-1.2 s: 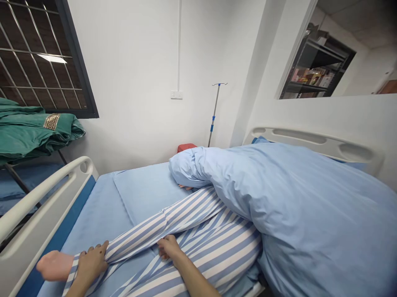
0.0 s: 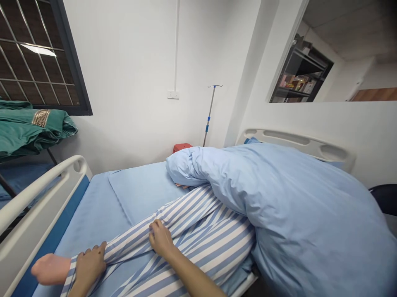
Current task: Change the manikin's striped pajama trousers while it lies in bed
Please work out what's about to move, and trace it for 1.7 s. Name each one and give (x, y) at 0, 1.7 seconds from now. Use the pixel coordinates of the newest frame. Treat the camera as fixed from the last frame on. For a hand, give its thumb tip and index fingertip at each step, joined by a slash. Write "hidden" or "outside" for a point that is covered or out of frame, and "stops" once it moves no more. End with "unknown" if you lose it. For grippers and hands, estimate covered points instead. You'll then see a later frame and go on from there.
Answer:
blue and white striped pajama trousers: (180, 243) (179, 260)
patient manikin: (222, 223) (233, 227)
left hand: (96, 258)/(105, 245) outside
right hand: (153, 233)/(149, 227) outside

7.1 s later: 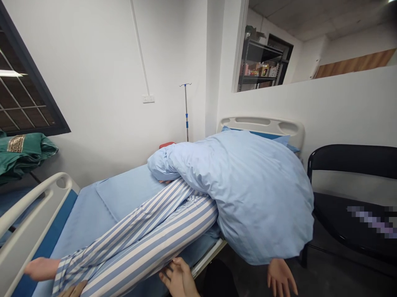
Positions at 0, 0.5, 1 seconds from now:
right hand: (175, 259)/(172, 260) (171, 261)/(169, 263) (164, 264)/(164, 248)

